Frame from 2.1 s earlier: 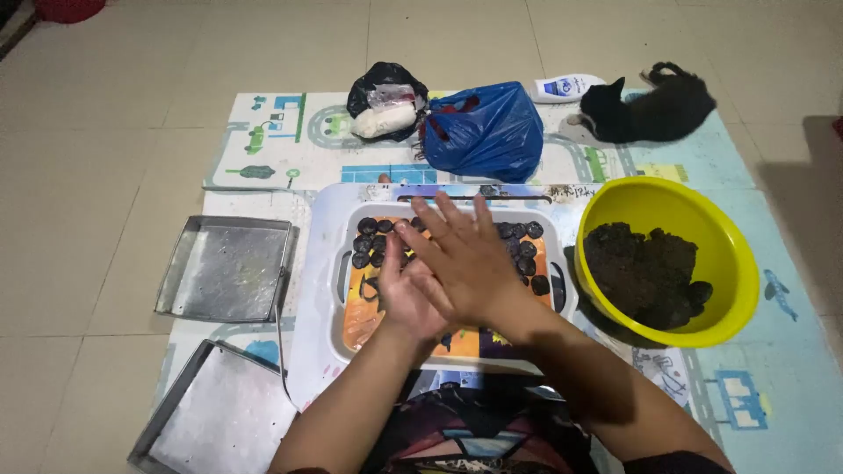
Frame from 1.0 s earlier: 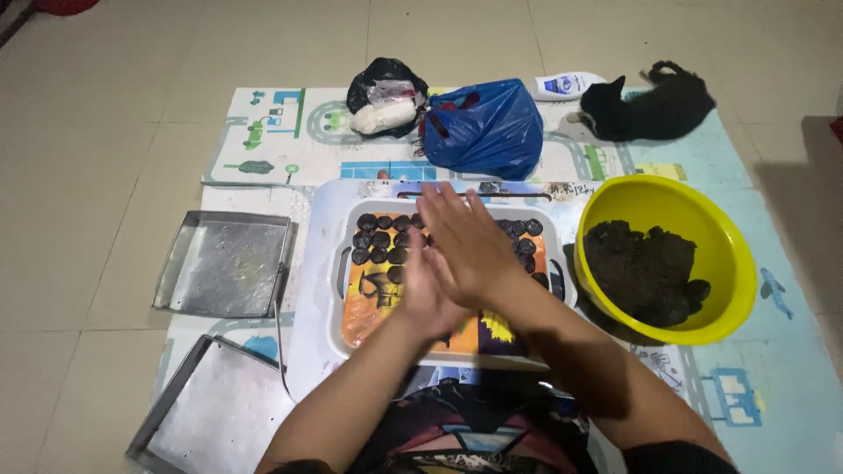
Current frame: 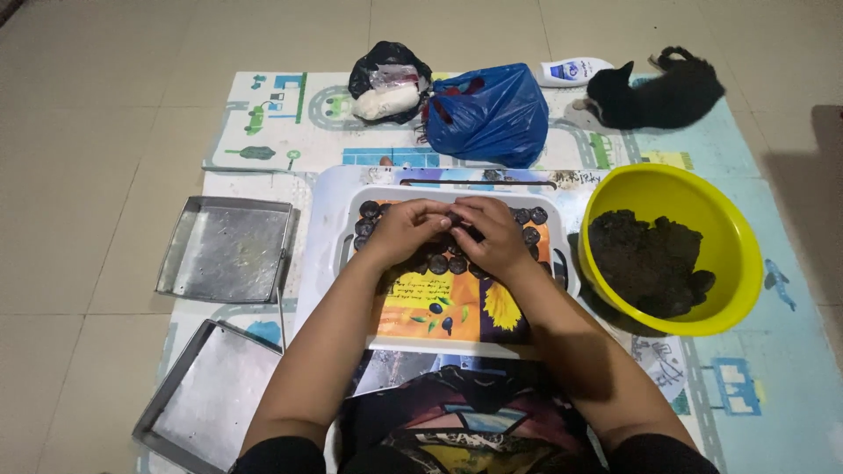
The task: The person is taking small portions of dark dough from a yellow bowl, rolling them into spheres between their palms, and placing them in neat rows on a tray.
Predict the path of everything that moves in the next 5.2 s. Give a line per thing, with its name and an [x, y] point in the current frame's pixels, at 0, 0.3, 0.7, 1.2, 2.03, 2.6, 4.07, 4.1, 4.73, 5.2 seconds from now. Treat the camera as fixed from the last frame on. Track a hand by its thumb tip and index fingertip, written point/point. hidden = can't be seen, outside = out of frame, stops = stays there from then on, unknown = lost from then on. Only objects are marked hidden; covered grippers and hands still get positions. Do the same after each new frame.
left hand: [448, 225]/[449, 210] [445, 232]/[449, 214] [441, 237]/[447, 222] [436, 223]/[440, 215] [432, 218]/[434, 208] [426, 212]/[422, 192] [430, 210]/[432, 204] [432, 212]/[432, 204] [443, 232]/[458, 223] [449, 235]/[456, 226]
right hand: [452, 230]/[450, 207] [453, 228]/[449, 209] [453, 232]/[450, 224] [463, 224]/[454, 209] [458, 227]/[461, 220] [459, 224]/[464, 219] [666, 223]/[616, 212] [650, 215]/[607, 219] [452, 240]/[458, 212] [457, 238]/[455, 222]

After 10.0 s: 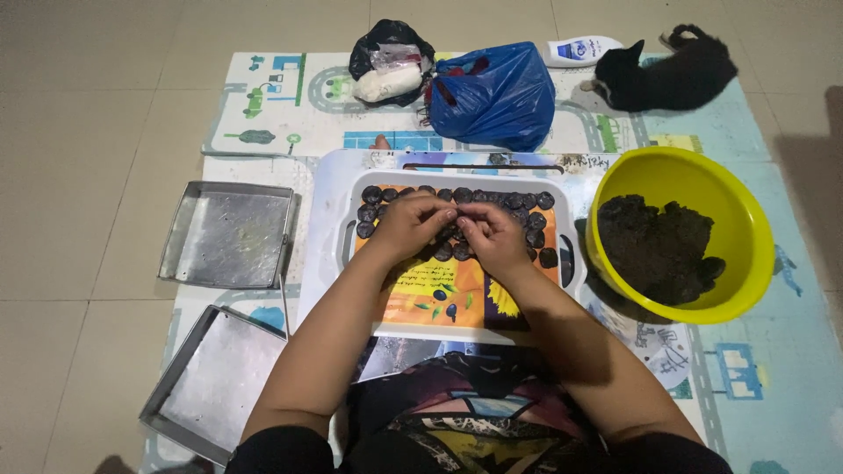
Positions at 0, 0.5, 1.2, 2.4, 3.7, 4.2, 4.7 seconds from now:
small dark dough piece: [456, 213] [457, 214] [390, 246] stops
left hand: [450, 214]/[454, 209] [421, 183]/[422, 169] [288, 166]/[329, 146] [292, 164]/[332, 142] [297, 162]/[338, 145] stops
right hand: [463, 222]/[462, 206] [466, 217]/[466, 193] [384, 256]/[384, 232] [625, 237]/[642, 205] [625, 265]/[607, 236] [635, 252]/[624, 245] [633, 262]/[632, 258]

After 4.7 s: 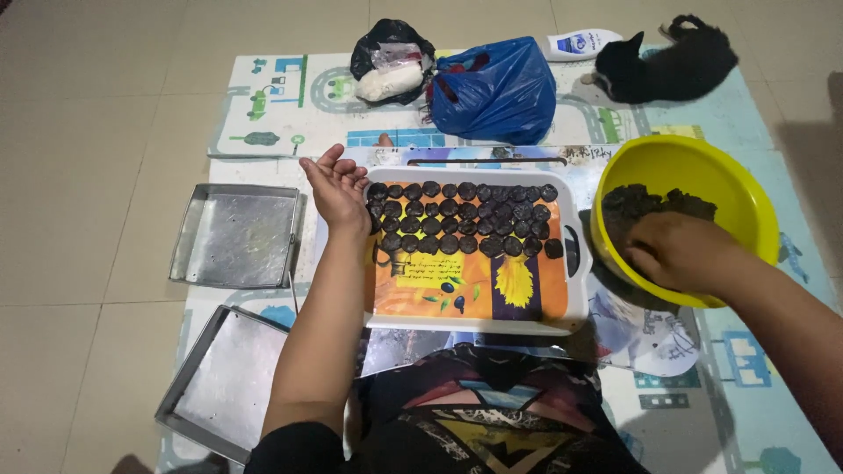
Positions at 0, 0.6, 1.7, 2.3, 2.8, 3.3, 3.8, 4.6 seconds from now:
left hand: [299, 163]/[340, 146] [298, 164]/[341, 147] [448, 226]/[471, 203] [419, 186]/[492, 177] [374, 173]/[457, 155] [435, 173]/[509, 180] [356, 167]/[432, 145] [423, 149]/[502, 135]
right hand: [634, 255]/[632, 251] [631, 261]/[635, 253] [703, 227]/[711, 221] [427, 271]/[407, 225] [438, 236]/[416, 190] [418, 246]/[387, 191] [406, 225]/[399, 172] [387, 197]/[377, 115]

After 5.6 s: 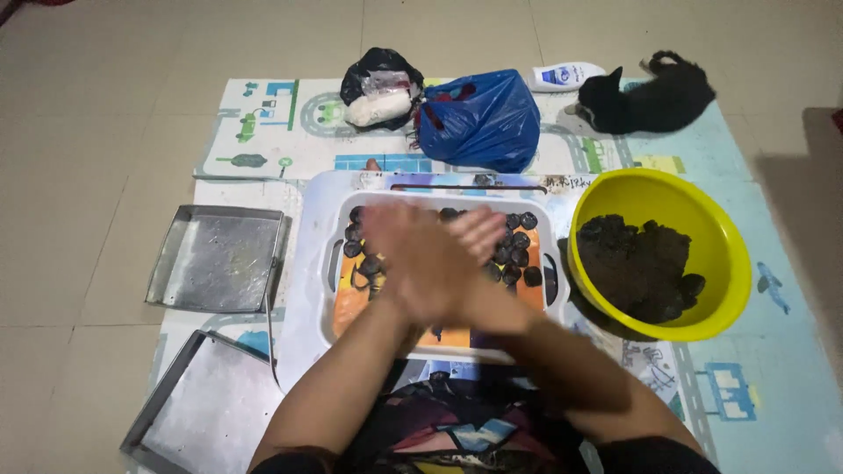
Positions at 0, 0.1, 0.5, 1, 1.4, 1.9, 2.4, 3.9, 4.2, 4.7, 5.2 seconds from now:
left hand: [425, 214]/[481, 207] [357, 187]/[447, 173] [335, 200]/[429, 176] [405, 182]/[424, 178] [436, 218]/[435, 196] [441, 234]/[438, 229] [441, 232]/[441, 232] [439, 230]/[441, 224] [434, 224]/[436, 207] [437, 229]/[436, 217] [433, 222]/[435, 214]
right hand: [400, 264]/[372, 236] [394, 266]/[356, 241] [403, 241]/[393, 189] [415, 247]/[414, 204] [425, 244]/[432, 210] [436, 233]/[435, 210] [434, 239]/[434, 211] [437, 242]/[436, 205] [448, 227]/[444, 201] [447, 226]/[442, 212] [449, 224]/[465, 189]

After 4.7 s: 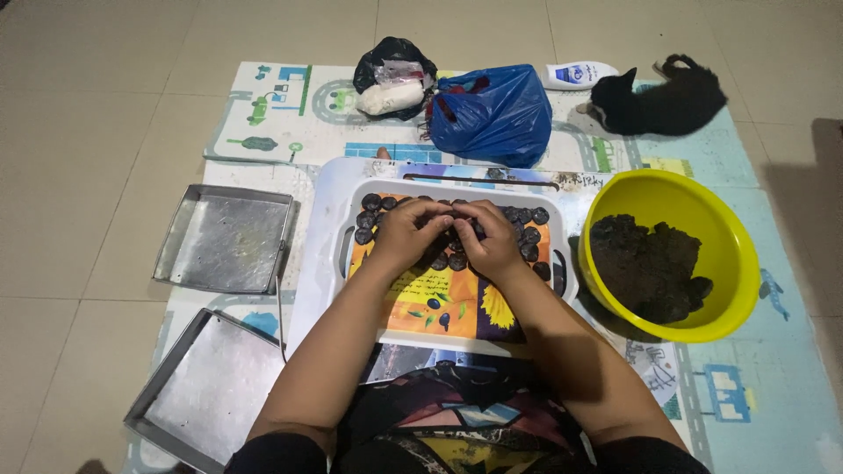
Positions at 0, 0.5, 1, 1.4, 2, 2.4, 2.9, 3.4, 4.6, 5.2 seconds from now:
small dark dough piece: [454, 215] [455, 209] [454, 211] [452, 215] [454, 219] [453, 218] [449, 214] [449, 216] [446, 220] [436, 223]
left hand: [448, 222]/[447, 210] [444, 215]/[446, 207] [444, 219]/[448, 206] [446, 221]/[448, 212] [445, 221]/[449, 215] [446, 220]/[447, 212] [452, 227]/[448, 209] [452, 231]/[451, 207] [446, 232]/[444, 230] [395, 185]/[392, 176]
right hand: [458, 219]/[453, 205] [460, 218]/[478, 183] [454, 217]/[459, 201] [455, 221]/[455, 206] [450, 230]/[455, 205] [448, 230]/[452, 205] [456, 224]/[456, 208] [461, 217]/[455, 208] [456, 220]/[452, 215] [442, 233]/[439, 213]

